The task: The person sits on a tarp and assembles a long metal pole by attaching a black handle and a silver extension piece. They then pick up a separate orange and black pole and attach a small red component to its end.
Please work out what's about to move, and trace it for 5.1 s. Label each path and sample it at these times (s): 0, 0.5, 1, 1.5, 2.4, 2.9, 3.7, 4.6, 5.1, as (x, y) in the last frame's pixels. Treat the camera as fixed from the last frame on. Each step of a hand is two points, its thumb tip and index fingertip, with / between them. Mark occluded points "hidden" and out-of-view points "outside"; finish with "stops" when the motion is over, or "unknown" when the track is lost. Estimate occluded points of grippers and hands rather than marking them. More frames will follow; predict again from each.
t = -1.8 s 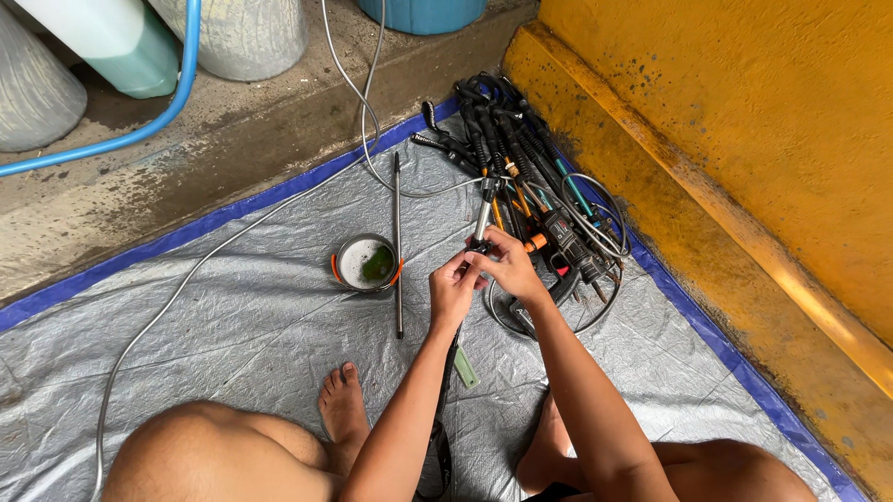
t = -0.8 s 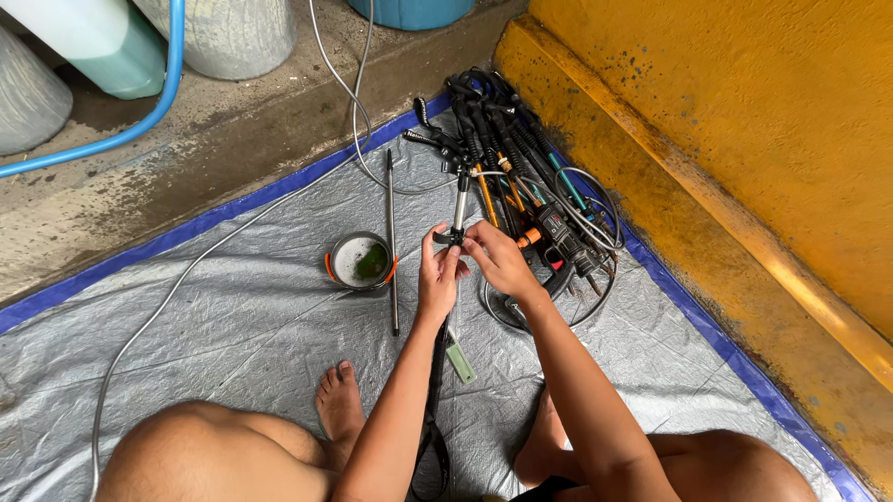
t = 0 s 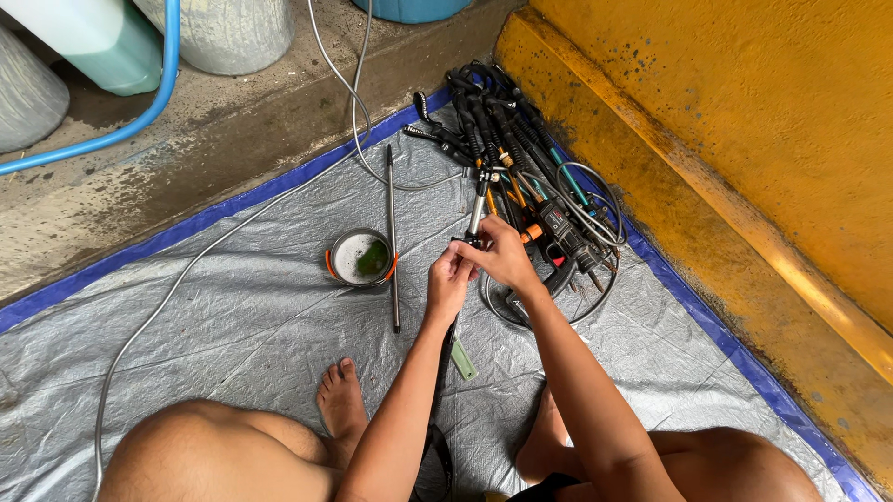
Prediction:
black trekking pole with clamps: (446, 349) (446, 353) (438, 368) (429, 377) (426, 376) (427, 376) (419, 365) (398, 329) (408, 326)
silver pole section with black tip: (393, 238) (393, 238) (393, 238) (393, 238) (393, 238) (393, 238) (393, 238) (409, 232) (450, 187)
left hand: (472, 251)/(476, 254) (473, 257)/(470, 258) (465, 235)/(464, 214) (457, 241)/(450, 212) (450, 236)/(453, 215) (459, 242)/(447, 214) (429, 238)/(423, 217) (396, 238)/(402, 239) (421, 226)/(420, 226)
right hand: (455, 247)/(478, 242) (461, 240)/(471, 241) (463, 236)/(463, 242) (460, 238)/(470, 221) (459, 244)/(463, 228) (459, 240)/(463, 229) (441, 233)/(441, 225) (414, 291)/(416, 280) (461, 240)/(462, 244)

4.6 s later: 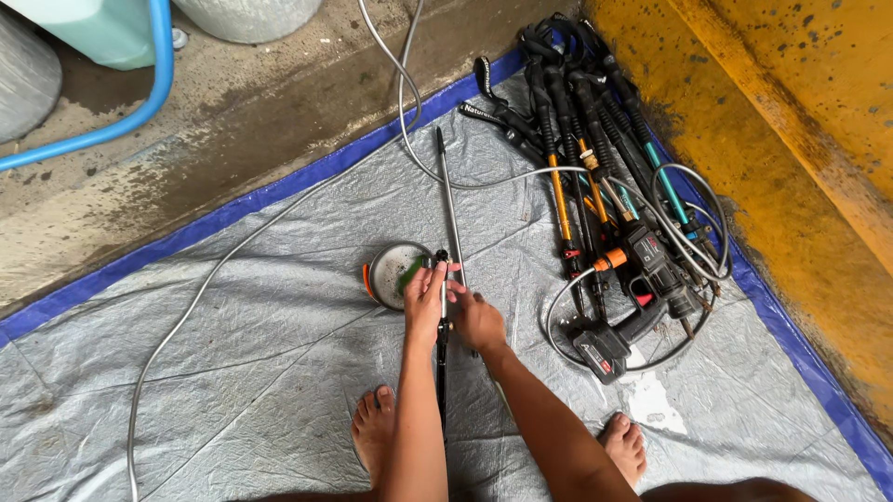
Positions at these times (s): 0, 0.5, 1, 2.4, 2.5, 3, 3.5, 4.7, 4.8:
black trekking pole with clamps: (441, 376) (453, 378) (474, 435) (492, 442) (496, 441) (503, 455) (493, 445) (489, 440) (489, 437)
silver pole section with black tip: (456, 240) (511, 194) (610, 140) (630, 151) (597, 144) (613, 145) (616, 139) (591, 136) (588, 141)
left hand: (443, 264)/(451, 263) (477, 259)/(475, 255) (522, 296)/(522, 284) (546, 308)/(554, 307) (534, 299)/(542, 306) (541, 316)/(558, 304) (531, 308)/(546, 310) (523, 302)/(539, 298) (523, 301)/(539, 298)
right hand: (458, 314)/(462, 298) (520, 263)/(519, 264) (581, 231)/(558, 215) (563, 266)/(548, 295) (540, 273)/(536, 303) (558, 277)/(540, 273) (541, 287)/(545, 279) (533, 280)/(536, 268) (540, 273)/(536, 258)

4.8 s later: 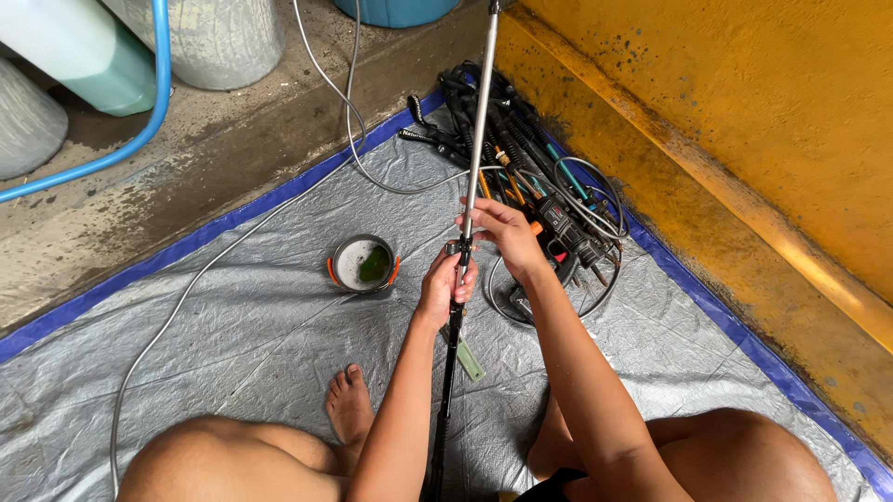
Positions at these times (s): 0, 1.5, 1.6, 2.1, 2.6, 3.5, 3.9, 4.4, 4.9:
silver pole section with black tip: (480, 114) (479, 134) (477, 135) (481, 143) (477, 151) (474, 163) (474, 169) (477, 165) (471, 170)
left hand: (461, 252)/(474, 250) (460, 251)/(474, 249) (466, 260)/(472, 252) (468, 249)/(477, 263) (467, 252)/(477, 260) (466, 247)/(475, 268) (467, 248)/(475, 265) (469, 245)/(475, 268) (465, 240)/(471, 262)
right hand: (464, 213)/(460, 206) (463, 224)/(465, 216) (464, 219)/(467, 209) (464, 218)/(468, 216) (463, 218)/(465, 216) (455, 227)/(462, 223) (461, 229)/(462, 226) (459, 215)/(458, 215) (458, 212)/(454, 211)

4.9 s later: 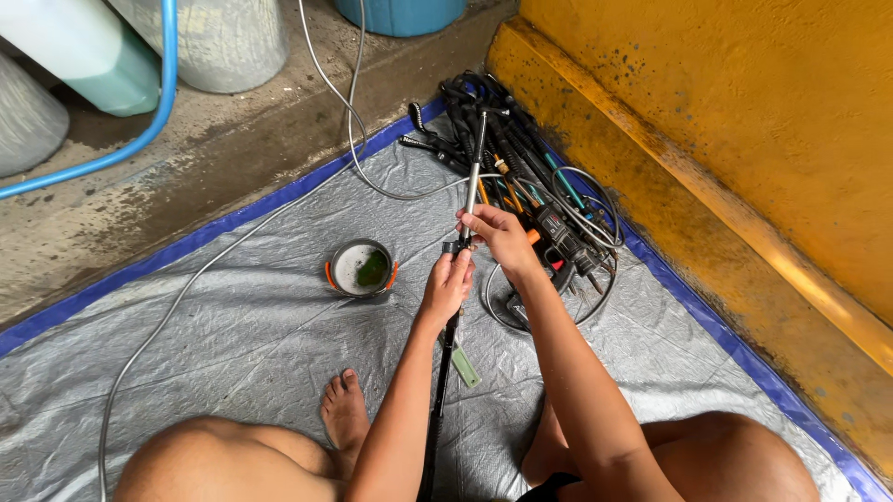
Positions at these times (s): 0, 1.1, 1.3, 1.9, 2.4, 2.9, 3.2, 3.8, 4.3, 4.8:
left hand: (467, 244)/(473, 266) (463, 242)/(474, 255) (467, 241)/(476, 255) (468, 236)/(471, 258) (469, 240)/(473, 252) (476, 238)/(479, 259) (464, 241)/(470, 256) (451, 243)/(465, 246) (451, 237)/(465, 242) (455, 243)/(466, 227)
right hand: (460, 216)/(457, 215) (454, 220)/(454, 223) (457, 210)/(455, 214) (456, 213)/(454, 214) (457, 211)/(450, 210) (491, 187)/(480, 180) (475, 231)/(476, 213) (463, 237)/(466, 234) (462, 240)/(470, 237) (472, 231)/(468, 249)

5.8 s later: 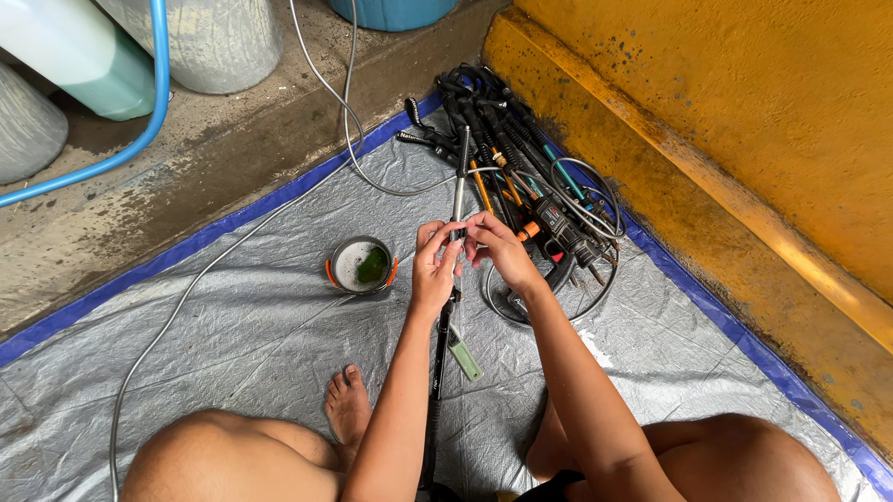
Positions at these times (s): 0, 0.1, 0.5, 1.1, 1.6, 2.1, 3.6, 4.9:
black trekking pole with clamps: (438, 363) (438, 363) (439, 363) (440, 362) (441, 363) (445, 360) (453, 364) (484, 404)
silver pole section with black tip: (460, 177) (460, 178) (458, 175) (463, 176) (466, 178) (472, 177) (492, 181) (472, 235)
left hand: (457, 241)/(463, 224) (457, 241)/(463, 225) (453, 235)/(448, 225) (449, 237)/(452, 225) (450, 238)/(453, 229) (463, 253)/(474, 253) (477, 252)/(482, 241) (500, 323)/(496, 333)
right hand: (469, 228)/(464, 229) (469, 229)/(463, 231) (466, 228)/(462, 229) (467, 235)/(468, 236) (466, 231)/(467, 246) (476, 228)/(473, 240) (490, 186)/(501, 170) (484, 189)/(458, 185)

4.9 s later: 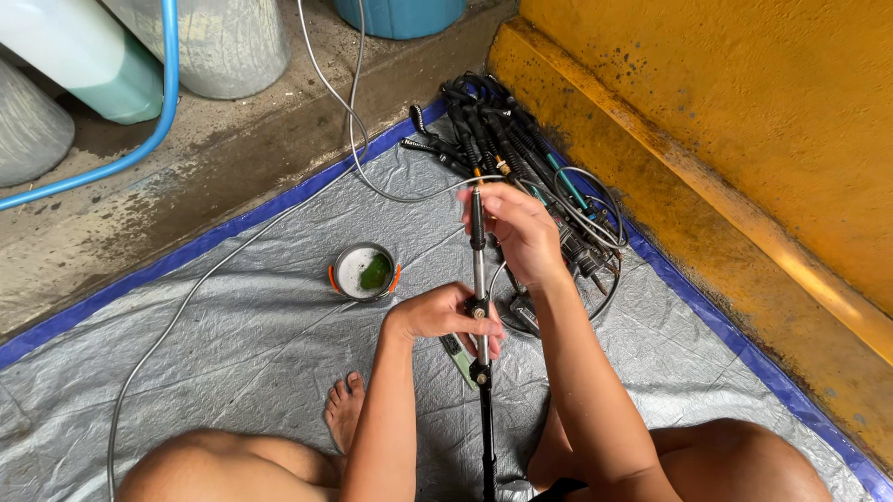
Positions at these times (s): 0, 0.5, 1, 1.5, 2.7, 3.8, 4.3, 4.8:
black trekking pole with clamps: (487, 416) (486, 417) (475, 417) (465, 408) (464, 406) (460, 415) (455, 413) (457, 389)
silver pole section with black tip: (477, 245) (476, 247) (482, 257) (465, 255) (468, 260) (467, 266) (463, 264) (478, 233)
left hand: (504, 333)/(500, 344) (503, 338)/(499, 350) (492, 287)/(502, 269) (470, 246)/(468, 226) (467, 249)/(476, 235) (469, 250)/(483, 239) (462, 244)/(475, 230) (477, 271)/(484, 263)
right hand: (489, 200)/(464, 195) (478, 191)/(463, 203) (479, 206)/(466, 218) (470, 213)/(463, 208) (472, 213)/(470, 211) (471, 223)/(471, 216) (466, 223)/(458, 218) (477, 190)/(480, 189)

